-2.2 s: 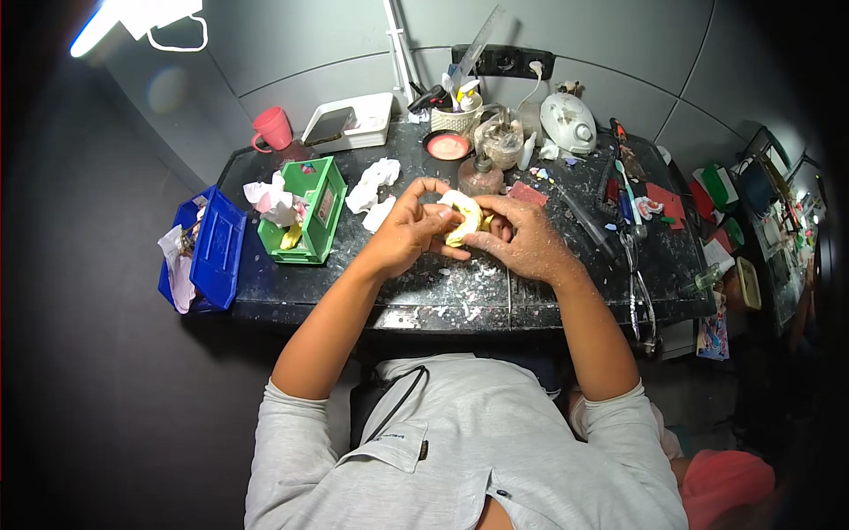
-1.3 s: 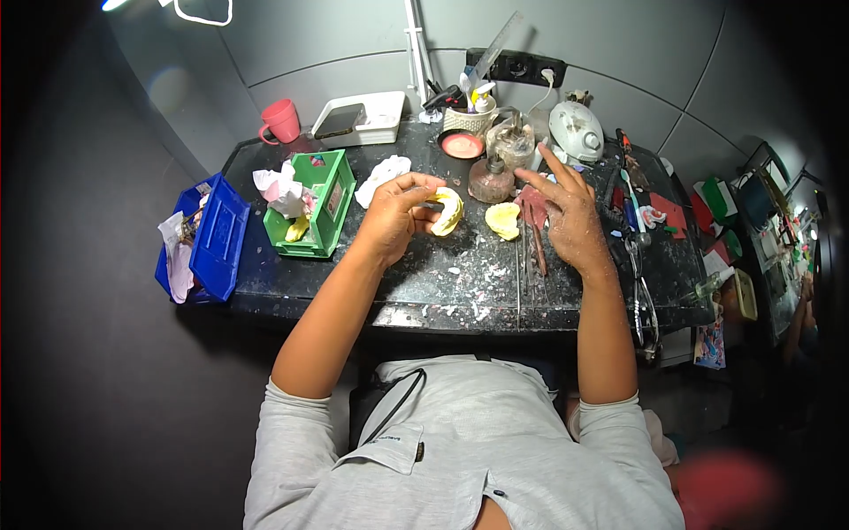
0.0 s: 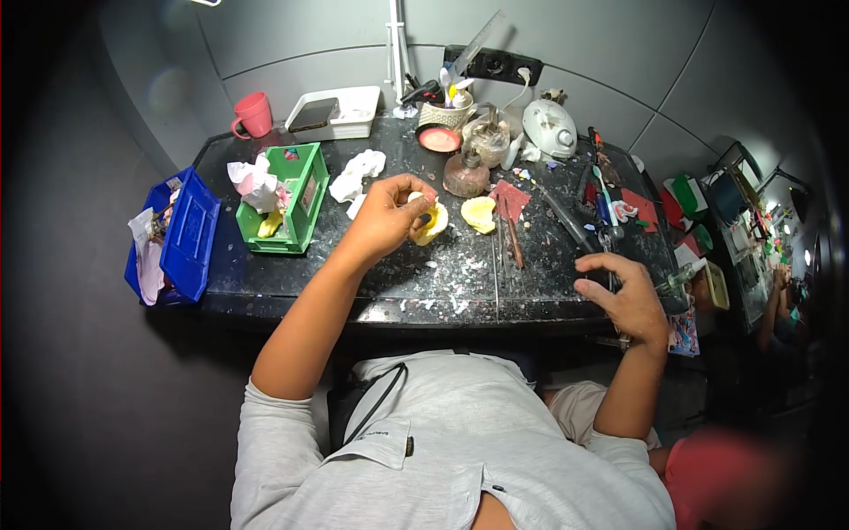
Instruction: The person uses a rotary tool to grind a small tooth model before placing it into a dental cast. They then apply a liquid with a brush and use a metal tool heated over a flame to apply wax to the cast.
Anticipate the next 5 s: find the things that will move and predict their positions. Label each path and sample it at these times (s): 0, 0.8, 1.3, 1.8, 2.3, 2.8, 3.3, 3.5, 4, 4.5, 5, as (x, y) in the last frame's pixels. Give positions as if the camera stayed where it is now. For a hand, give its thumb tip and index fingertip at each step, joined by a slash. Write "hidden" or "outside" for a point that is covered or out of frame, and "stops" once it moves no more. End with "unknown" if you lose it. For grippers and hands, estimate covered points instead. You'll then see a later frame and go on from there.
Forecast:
yellow horseshoe-shaped dental cast: (431, 223) (417, 219) (445, 199) (441, 212) (436, 212) (435, 210) stops
blue lighter: (604, 209) (604, 209) (598, 193) (593, 180) (589, 169) (588, 166) (611, 135) (611, 133) (504, 164) (521, 188) (556, 246)
left hand: (433, 198)/(436, 200) (421, 191)/(434, 191) (456, 178)/(458, 176) (454, 188)/(452, 182) (451, 188)/(452, 180) (448, 186)/(450, 182) stops
right hand: (577, 284)/(583, 265) (618, 189)/(629, 167) (599, 203)/(612, 193) (598, 196)/(615, 190) (600, 186)/(604, 177) (589, 183)/(598, 177) (626, 128)/(625, 126) (620, 109)/(610, 110) (488, 170)/(494, 150) (507, 201)/(519, 176) (589, 214)/(600, 222)

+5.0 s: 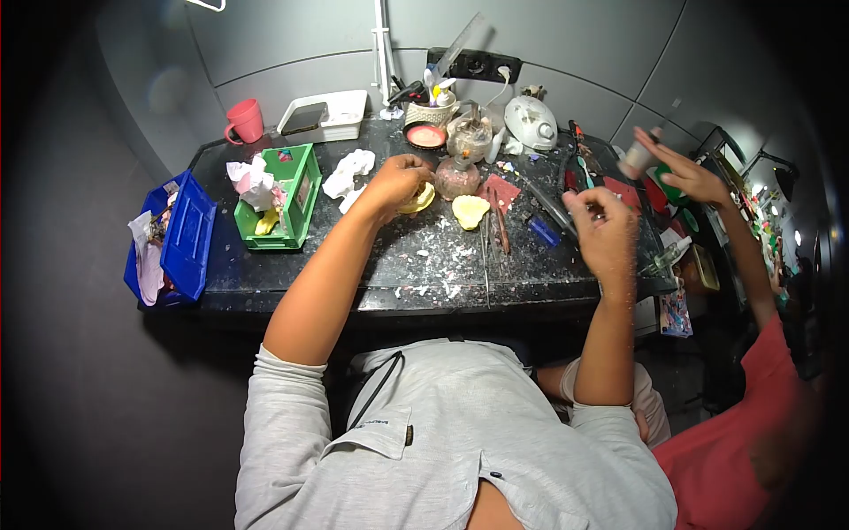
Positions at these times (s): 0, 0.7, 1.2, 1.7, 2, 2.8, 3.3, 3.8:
yellow horseshoe-shaped dental cast: (419, 199) (420, 199) (424, 203) (424, 203) (425, 203) (454, 196) (449, 190) (450, 199)
thin black-handled brush with pink cap: hidden (560, 128) (573, 118) (583, 117) (584, 121) (530, 159) (526, 170) (511, 182)
left hand: (433, 175)/(433, 173) (433, 173)/(435, 169) (438, 180)/(442, 176) (441, 177)/(443, 177) (442, 176)/(443, 177) (461, 226)/(467, 188) (454, 215)/(466, 178) (453, 224)/(466, 188)
right hand: (569, 195)/(580, 203) (545, 134)/(561, 142) (566, 119)/(570, 119) (583, 101)/(586, 109) (582, 109)/(584, 116) (544, 146)/(540, 147) (542, 163)/(537, 162) (517, 177)/(514, 181)

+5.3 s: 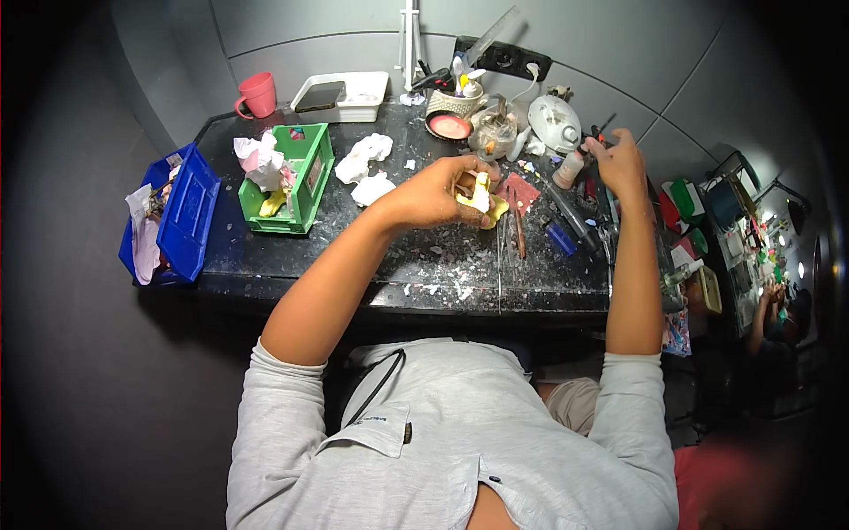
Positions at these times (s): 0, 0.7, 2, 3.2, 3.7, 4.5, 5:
yellow horseshoe-shaped dental cast: (478, 193) (480, 192) (462, 162) (427, 146) (432, 149) (432, 153) (422, 152)
wooden-handled metal wax knife: (517, 229) (517, 229) (517, 229) (538, 226) (548, 139) (536, 145) (539, 142)
left hand: (486, 224)/(500, 182) (486, 220)/(503, 177) (474, 188)/(476, 147) (442, 162)/(438, 143) (447, 166)/(444, 145) (446, 171)/(444, 147) (436, 162)/(432, 144)
right hand: (598, 135)/(615, 131) (498, 217)/(499, 188) (526, 190)/(520, 181) (533, 189)/(540, 197) (569, 134)/(559, 137) (556, 138)/(545, 139) (554, 140)/(547, 136)

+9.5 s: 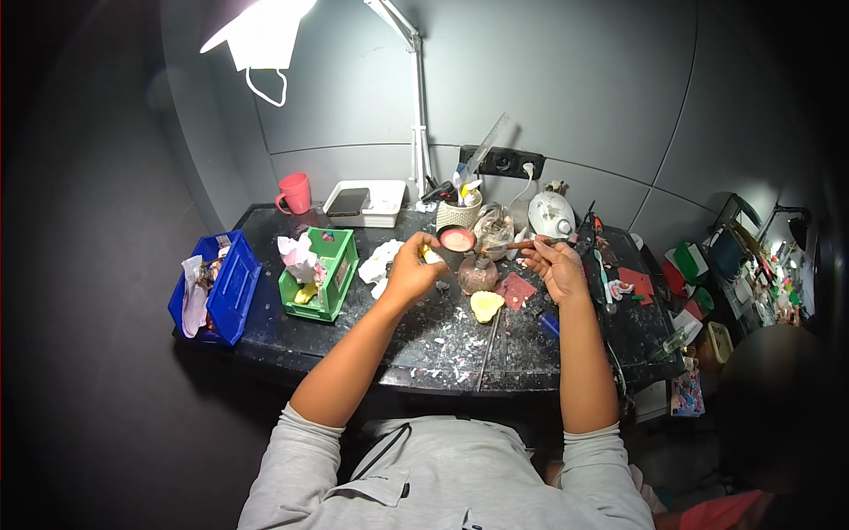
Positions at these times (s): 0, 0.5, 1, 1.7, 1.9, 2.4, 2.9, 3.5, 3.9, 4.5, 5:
yellow horseshoe-shaped dental cast: (431, 256) (430, 255) (432, 257) (431, 256) (432, 255) (431, 255) (431, 255) (432, 256) (438, 263) (438, 268) (444, 269)
wooden-handled metal wax knife: (523, 245) (522, 243) (523, 243) (509, 238) (511, 235) (528, 236) (502, 239) (525, 233) (527, 241) (514, 237) (506, 246)
left hand: (444, 269)/(437, 250) (440, 263)/(434, 245) (441, 265)/(437, 246) (442, 264)/(436, 245) (443, 264)/(437, 246) (442, 263)/(436, 244) (442, 264)/(435, 243) (441, 268)/(432, 242) (443, 281)/(443, 258) (439, 288)/(447, 254) (450, 294)/(458, 259)
right hand: (538, 240)/(535, 239) (539, 238)/(534, 237) (540, 238)/(537, 237) (531, 238)/(529, 228) (531, 237)/(528, 232) (544, 231)/(542, 229) (518, 237)/(518, 231) (541, 231)/(539, 228) (543, 234)/(543, 231) (531, 232)/(530, 226) (527, 240)/(525, 232)

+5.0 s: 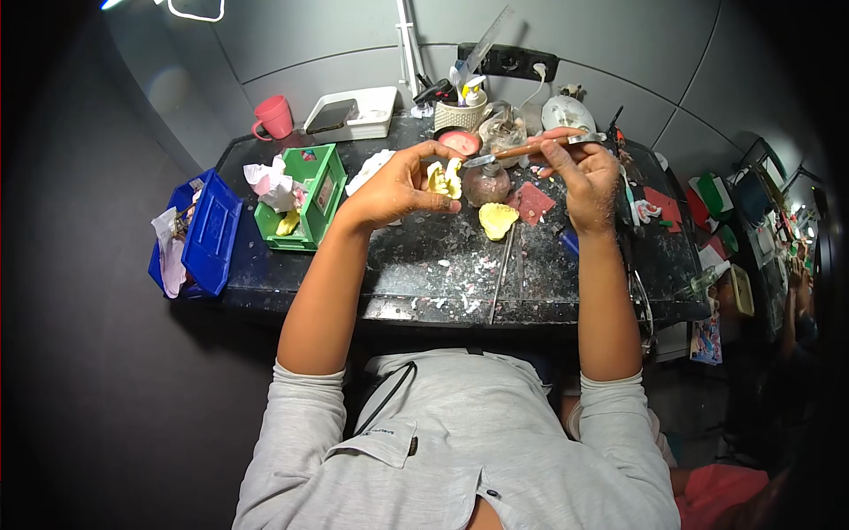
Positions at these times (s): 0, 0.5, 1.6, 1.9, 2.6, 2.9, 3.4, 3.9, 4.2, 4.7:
yellow horseshoe-shaped dental cast: (444, 179) (444, 179) (429, 159) (400, 156) (409, 127) (418, 130) (448, 153) (454, 158) stops
wooden-handled metal wax knife: (521, 150) (509, 157) (514, 140) (539, 143) (523, 141) (544, 138) (514, 145) (506, 152) stops
left hand: (453, 209)/(461, 165) (456, 208)/(462, 166) (440, 184)/(439, 144) (417, 136)/(400, 133) (428, 145)/(407, 101) (441, 156)/(417, 101) (462, 185)/(456, 130) (466, 190)/(462, 134) stops
right hand: (548, 142)/(544, 133) (530, 152)/(526, 142) (537, 137)/(536, 130) (558, 137)/(557, 131) (546, 136)/(545, 128) (560, 135)/(561, 130) (550, 143)/(544, 131) (542, 148)/(536, 136) stops

